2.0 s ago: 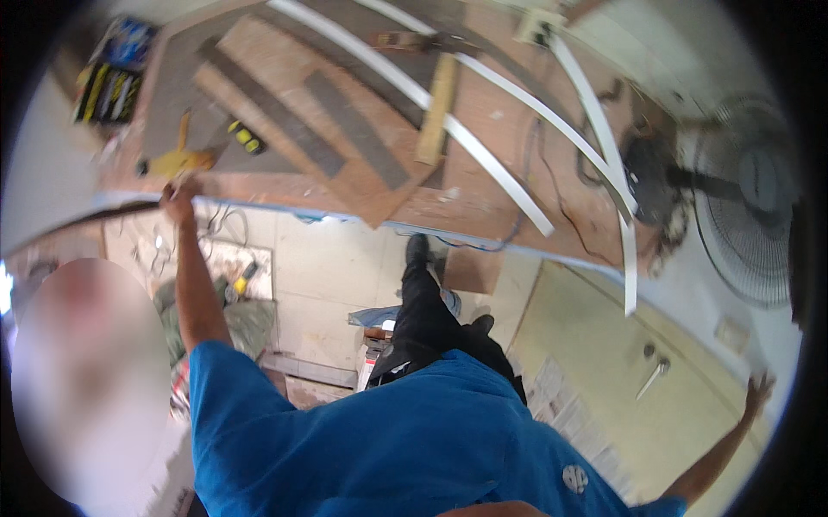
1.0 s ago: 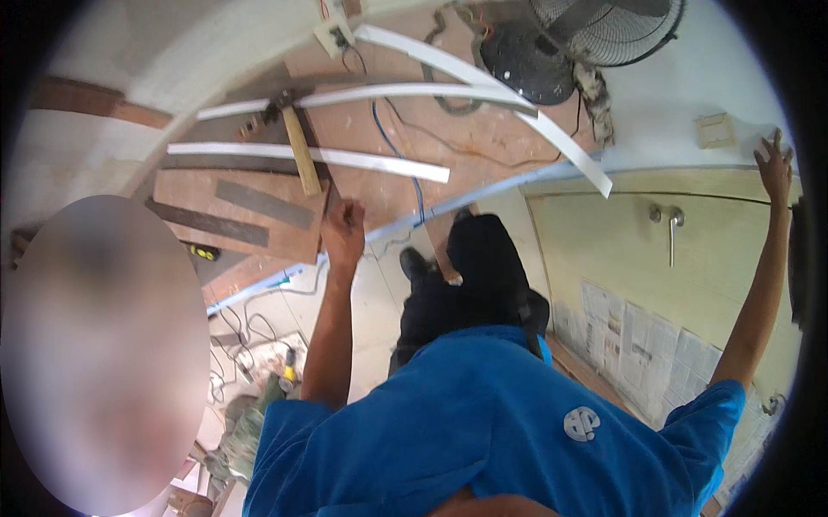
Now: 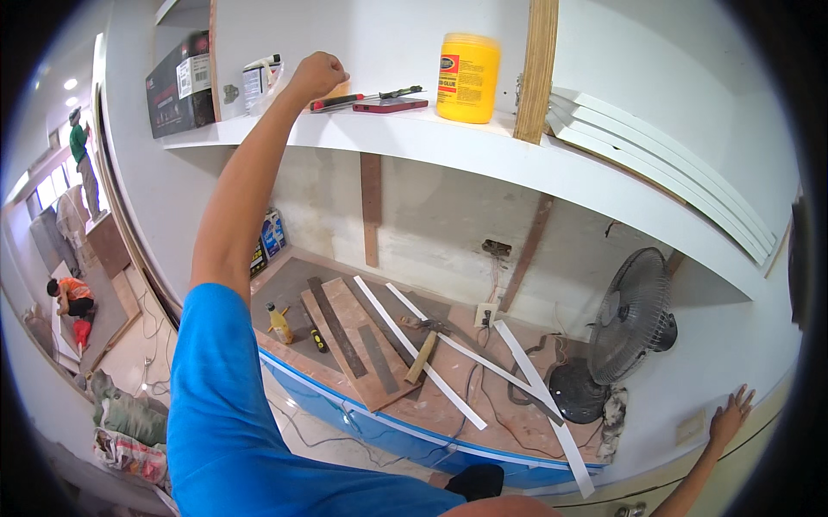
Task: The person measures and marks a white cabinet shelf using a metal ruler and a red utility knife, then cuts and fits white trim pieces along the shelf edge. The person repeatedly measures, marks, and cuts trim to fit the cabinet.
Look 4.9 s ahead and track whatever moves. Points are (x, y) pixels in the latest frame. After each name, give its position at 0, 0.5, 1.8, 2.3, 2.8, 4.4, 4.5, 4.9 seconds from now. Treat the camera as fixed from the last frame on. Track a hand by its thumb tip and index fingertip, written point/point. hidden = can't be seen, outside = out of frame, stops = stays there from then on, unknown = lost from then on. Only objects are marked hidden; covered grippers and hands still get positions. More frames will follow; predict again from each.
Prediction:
red and black utility knife: (339, 100) (348, 98) (329, 57) (266, 180) (509, 398) hidden hidden hidden
metal combination square ruler with black head: (392, 93) (392, 93) (367, 79) (395, 140) (591, 453) hidden hidden hidden
left hand: (345, 76)/(337, 76) (340, 101)/(331, 98) (321, 83)/(315, 78) (298, 204)/(288, 195) (504, 436)/(500, 424) unknown

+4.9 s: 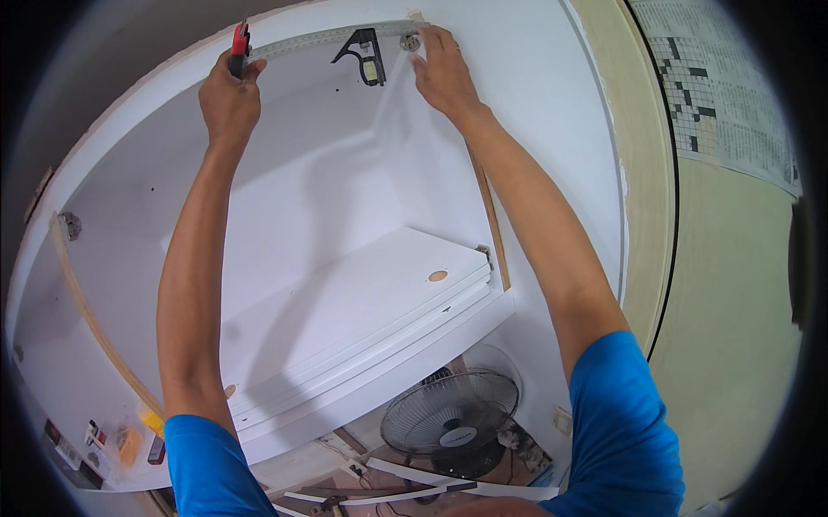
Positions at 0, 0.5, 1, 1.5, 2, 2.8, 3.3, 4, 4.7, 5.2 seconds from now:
red and black utility knife: (239, 49) (235, 48) (242, 48) (242, 44) (247, 37) (265, 46) (263, 42) (258, 45) (249, 41) (249, 40)
left hand: (255, 62)/(244, 52) (253, 60)/(241, 52) (254, 66)/(246, 57) (260, 58)/(246, 56) (261, 55)/(250, 52) (273, 53)/(261, 49) (271, 51)/(259, 47) stops
right hand: (404, 56)/(418, 30) (421, 63)/(417, 33) (421, 65)/(414, 34) (418, 67)/(413, 35) (361, 82)/(404, 27) (366, 68)/(395, 19) (363, 65)/(386, 24) stops

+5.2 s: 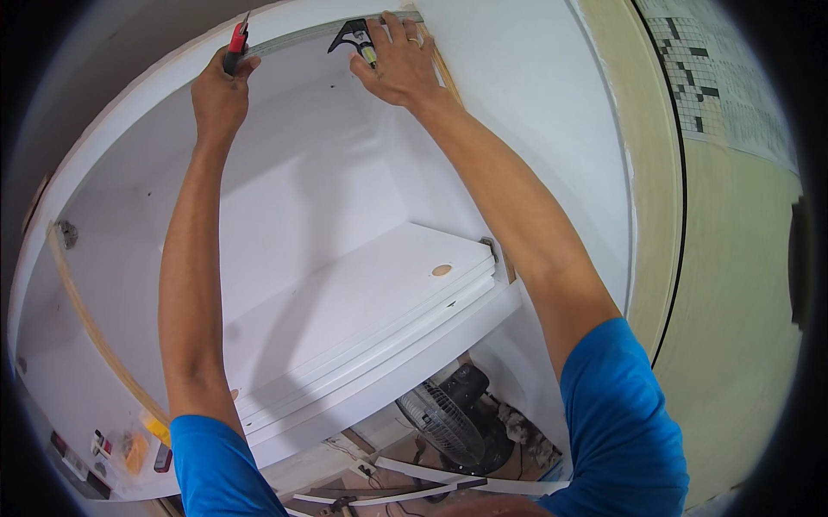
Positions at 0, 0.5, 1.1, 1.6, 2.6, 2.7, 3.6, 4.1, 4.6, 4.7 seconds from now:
red and black utility knife: (237, 45) (235, 46) (238, 43) (234, 43) (231, 46) (228, 45) (245, 61) stops
left hand: (254, 58)/(242, 52) (252, 59)/(240, 49) (257, 56)/(240, 52) (254, 62)/(238, 57) (250, 60)/(237, 57) (248, 60)/(234, 56) (231, 75)/(235, 55) stops
right hand: (353, 59)/(374, 20) (353, 59)/(375, 20) (353, 59)/(377, 19) (354, 59)/(378, 19) (353, 63)/(404, 21) stops

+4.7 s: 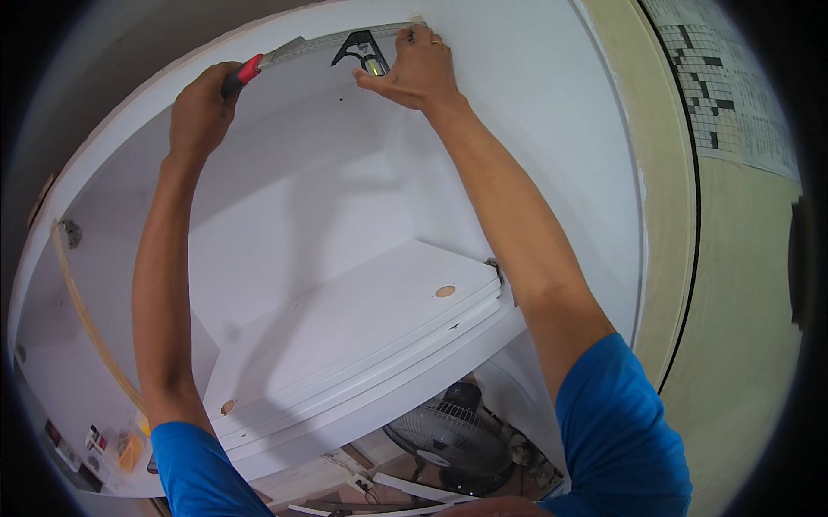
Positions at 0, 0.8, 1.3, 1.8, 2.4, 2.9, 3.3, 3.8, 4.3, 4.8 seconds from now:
red and black utility knife: (245, 74) (375, 3) (394, 11) (393, 13) (389, 6) (397, 13) (329, 19) (238, 43) (215, 201) (284, 107)
metal combination square ruler with black head: (336, 39) (354, 40) (358, 49) (355, 45) (359, 45) (356, 50) (336, 49) (338, 49) (317, 186) (463, 268)
left hand: (240, 86)/(238, 67) (355, 12)/outside (373, 11)/(377, 7) (357, 13)/(370, 9) (356, 9)/(374, 1) (375, 12)/(382, 11) outside (237, 53)/(222, 40) (225, 209)/(217, 213) (280, 121)/(282, 95)
right hand: (361, 78)/(408, 34) (358, 77)/(408, 34) (358, 77)/(407, 39) (362, 77)/(408, 35) (360, 78)/(408, 35) (360, 79)/(407, 38) (377, 68)/(398, 25) (367, 74)/(394, 32) (369, 204)/(371, 147) (510, 245)/(466, 196)

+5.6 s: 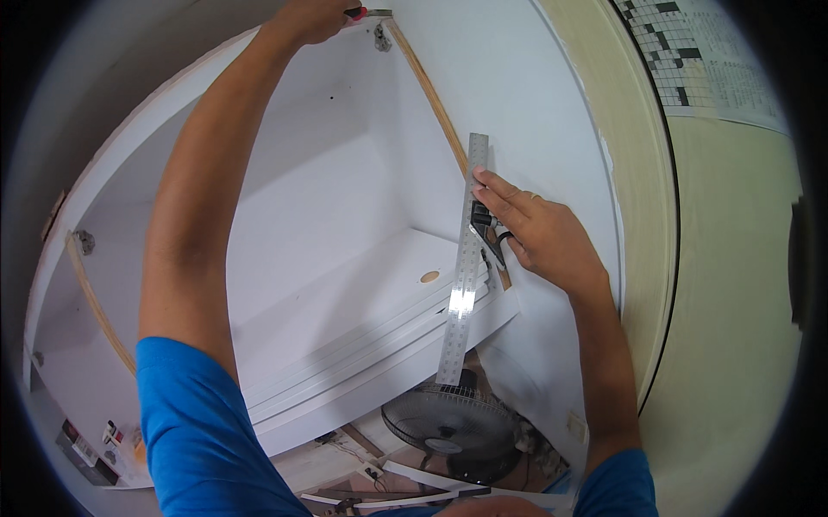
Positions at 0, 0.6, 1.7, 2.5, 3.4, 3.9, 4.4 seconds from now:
left hand: (353, 17)/(355, 11) (350, 18)/(352, 14) (349, 13)/(349, 12) (339, 13)/(348, 13) (341, 12)/(345, 11) (336, 12)/(338, 14) (338, 8)/(338, 8)
right hand: (515, 233)/(482, 190) (512, 231)/(482, 183) (515, 224)/(492, 168) stops

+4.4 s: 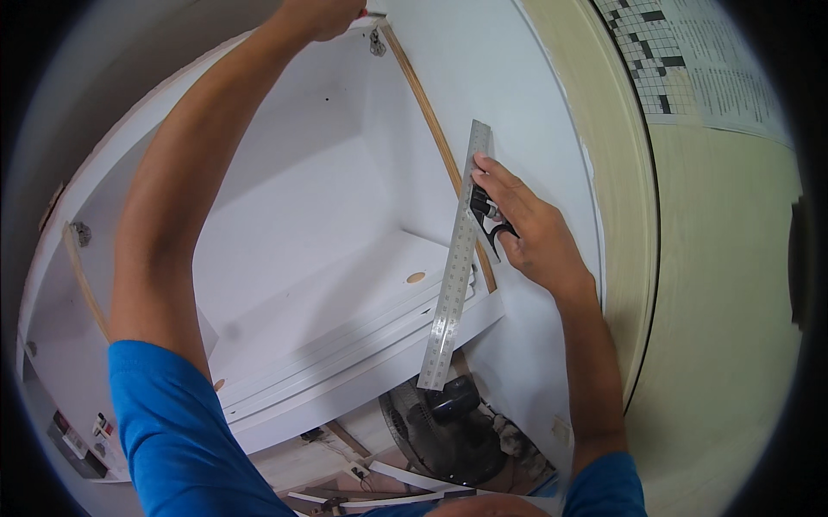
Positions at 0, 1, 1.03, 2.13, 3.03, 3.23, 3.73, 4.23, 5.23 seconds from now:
red and black utility knife: (362, 13) (354, 20) (354, 20) (356, 18) (351, 21) (351, 21) (332, 34) (339, 45) (349, 34)
left hand: (334, 12)/(335, 12) (350, 18)/(348, 17) (350, 19)/(348, 17) (336, 16)/(346, 16) (340, 16)/(341, 16) (337, 15)/(340, 15) (313, 40)/(331, 24) (333, 62)/(356, 39) (341, 49)/(358, 29)

